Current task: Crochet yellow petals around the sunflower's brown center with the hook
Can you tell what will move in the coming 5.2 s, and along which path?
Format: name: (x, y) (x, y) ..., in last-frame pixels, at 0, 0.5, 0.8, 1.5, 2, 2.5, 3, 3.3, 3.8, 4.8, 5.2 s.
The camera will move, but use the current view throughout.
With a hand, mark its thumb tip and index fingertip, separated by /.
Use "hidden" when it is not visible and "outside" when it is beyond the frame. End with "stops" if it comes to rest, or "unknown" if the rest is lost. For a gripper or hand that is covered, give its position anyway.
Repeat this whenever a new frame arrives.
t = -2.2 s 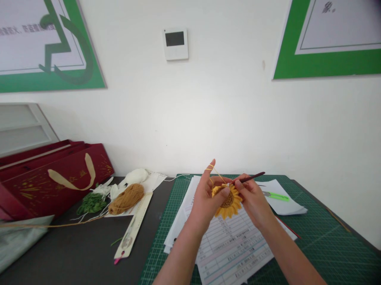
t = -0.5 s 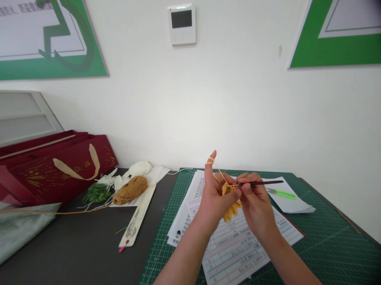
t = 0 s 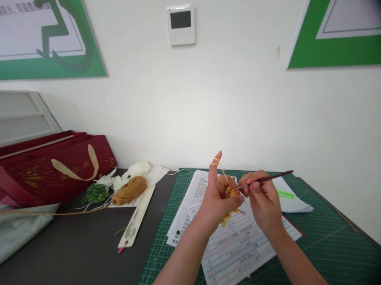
crocheted sunflower with yellow petals: (230, 203) (232, 202) (233, 207) (239, 199) (239, 201) (239, 201) (239, 205) (236, 202) stops
dark-handled crochet hook: (265, 179) (250, 180) (247, 181) (258, 177) (257, 176) (255, 180) (256, 176) (256, 177) (254, 176) (256, 177) (257, 181)
left hand: (250, 198)/(218, 154) (250, 199)/(216, 153) (246, 199)/(214, 152) (242, 196)/(220, 157) (237, 191)/(222, 160) (237, 192)/(221, 164) (239, 193)/(223, 166) (239, 193)/(223, 166) (242, 193)/(227, 169) (235, 189)/(221, 166) (237, 191)/(216, 161)
right hand: (252, 181)/(251, 185) (244, 176)/(247, 188) (242, 176)/(246, 188) (245, 177)/(244, 182) (237, 183)/(238, 181) (235, 186)/(235, 184) (236, 185)/(241, 183) (236, 183)/(245, 184) (235, 181)/(238, 183) stops

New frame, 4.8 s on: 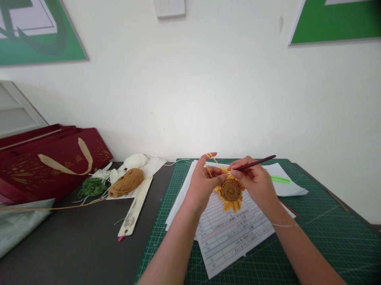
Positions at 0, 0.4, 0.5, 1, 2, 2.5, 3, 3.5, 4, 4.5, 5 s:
crocheted sunflower with yellow petals: (231, 191) (232, 191) (233, 190) (231, 190) (231, 191) (229, 186) (235, 179) (224, 174) (225, 176) (225, 187) (227, 188)
dark-handled crochet hook: (252, 164) (253, 168) (255, 166) (256, 162) (266, 168) (264, 195) (264, 184) (261, 190) (246, 166) (261, 174) (266, 184)
left hand: (231, 176)/(217, 155) (232, 178)/(212, 150) (232, 179)/(213, 150) (231, 179)/(218, 153) (232, 178)/(222, 156) (233, 175)/(218, 152) (233, 171)/(214, 156) (226, 170)/(205, 143) (230, 174)/(214, 147) (232, 176)/(214, 145) (237, 178)/(217, 148)
right hand: (231, 170)/(234, 170) (233, 171)/(235, 171) (235, 170)/(237, 171) (241, 165)/(242, 167) (243, 176)/(244, 177) (237, 182)/(234, 188) (237, 174)/(239, 177) (235, 179)/(233, 177) (241, 162)/(238, 171) (238, 174)/(237, 174) (239, 176)/(238, 174)

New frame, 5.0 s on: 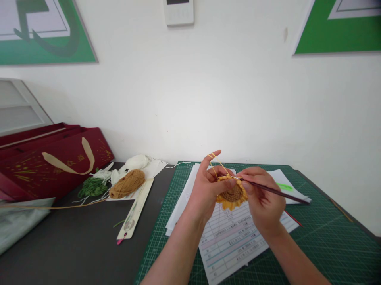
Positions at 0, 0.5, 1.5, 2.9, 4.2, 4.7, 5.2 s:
crocheted sunflower with yellow petals: (231, 193) (239, 196) (237, 198) (235, 198) (246, 206) (246, 205) (239, 187)
dark-handled crochet hook: (271, 190) (284, 196) (274, 183) (260, 170) (248, 170) (247, 174) (258, 173)
left hand: (241, 184)/(220, 152) (245, 185)/(228, 157) (249, 184)/(217, 149) (249, 193)/(226, 151) (235, 194)/(230, 156) (234, 193)/(235, 161) (229, 177)/(210, 151)
right hand: (243, 182)/(243, 179) (252, 184)/(252, 183) (252, 179)/(254, 181) (258, 167)/(254, 177) (238, 179)/(237, 183) (239, 181)/(238, 184) (241, 173)/(242, 175)

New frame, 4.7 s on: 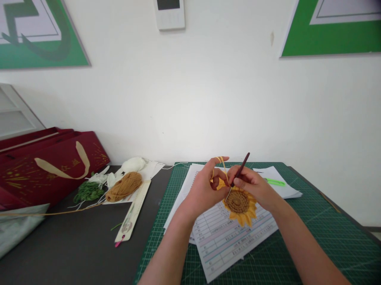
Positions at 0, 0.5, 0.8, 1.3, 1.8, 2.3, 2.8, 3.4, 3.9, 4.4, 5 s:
crocheted sunflower with yellow petals: (239, 202) (232, 185) (230, 182) (235, 188) (239, 184) (241, 187) (240, 188) (237, 187) (233, 182) (228, 178) (231, 180)
dark-handled crochet hook: (239, 172) (250, 170) (247, 168) (245, 167) (249, 164) (249, 165) (248, 165) (246, 166) (253, 171) (253, 181) (254, 177)
left hand: (229, 191)/(228, 160) (223, 175)/(205, 151) (220, 172)/(203, 152) (211, 173)/(210, 151) (197, 169)/(206, 147) (198, 177)/(210, 155) (225, 186)/(216, 150) (229, 186)/(215, 151) (229, 180)/(209, 150) stops
right hand: (233, 179)/(232, 182) (234, 171)/(236, 173) (233, 169)/(231, 170) (232, 171)/(232, 175) (236, 169)/(237, 172) (236, 171)/(237, 174) (235, 171)/(236, 174) (234, 171)/(235, 174) (234, 172)/(234, 173) (229, 178)/(231, 178) (232, 176)/(233, 177)

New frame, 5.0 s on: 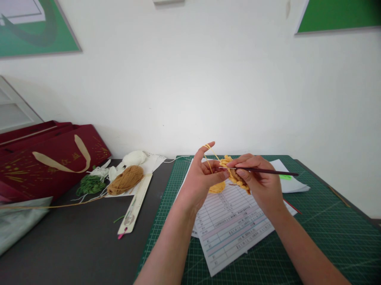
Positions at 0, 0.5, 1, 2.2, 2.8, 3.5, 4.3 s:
crocheted sunflower with yellow petals: (236, 173) (236, 175) (235, 177) (233, 176) (231, 174) (229, 172) (228, 170)
dark-handled crochet hook: (263, 171) (265, 167) (268, 163) (277, 169) (271, 183) (276, 190) (259, 183)
left hand: (232, 175)/(214, 144) (233, 175)/(212, 142) (232, 176)/(214, 144) (230, 176)/(215, 146) (228, 176)/(216, 147) (231, 174)/(215, 146) (234, 170)/(206, 145)
right hand: (237, 170)/(239, 170) (243, 168)/(246, 168) (249, 166)/(249, 166) (249, 171)/(247, 173) (243, 176)/(240, 180) (241, 178)/(240, 175) (234, 173)/(239, 177)

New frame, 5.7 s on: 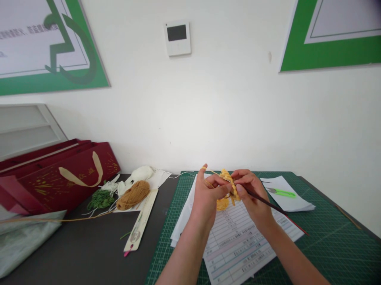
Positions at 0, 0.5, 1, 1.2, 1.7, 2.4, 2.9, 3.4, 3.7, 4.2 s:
crocheted sunflower with yellow petals: (230, 185) (227, 184) (232, 192) (232, 193) (229, 189) (232, 188) (233, 189) (233, 189) (238, 191) (237, 192)
dark-handled crochet hook: (260, 199) (253, 203) (262, 178) (252, 178) (253, 181) (276, 201) (271, 192) (262, 188) (270, 194) (272, 193)
left hand: (235, 184)/(207, 164) (230, 185)/(197, 156) (231, 187)/(204, 153) (233, 188)/(208, 154) (233, 186)/(212, 154) (233, 185)/(209, 154) (234, 186)/(211, 156) (237, 187)/(199, 152) (243, 193)/(217, 156) (236, 185)/(217, 158)
right hand: (237, 185)/(236, 185) (233, 188)/(232, 187) (246, 177)/(244, 183) (243, 176)/(243, 184) (245, 177)/(242, 184) (247, 192)/(247, 188) (250, 184)/(251, 187) (241, 183)/(245, 188) (245, 187)/(247, 188) (247, 186)/(249, 186)

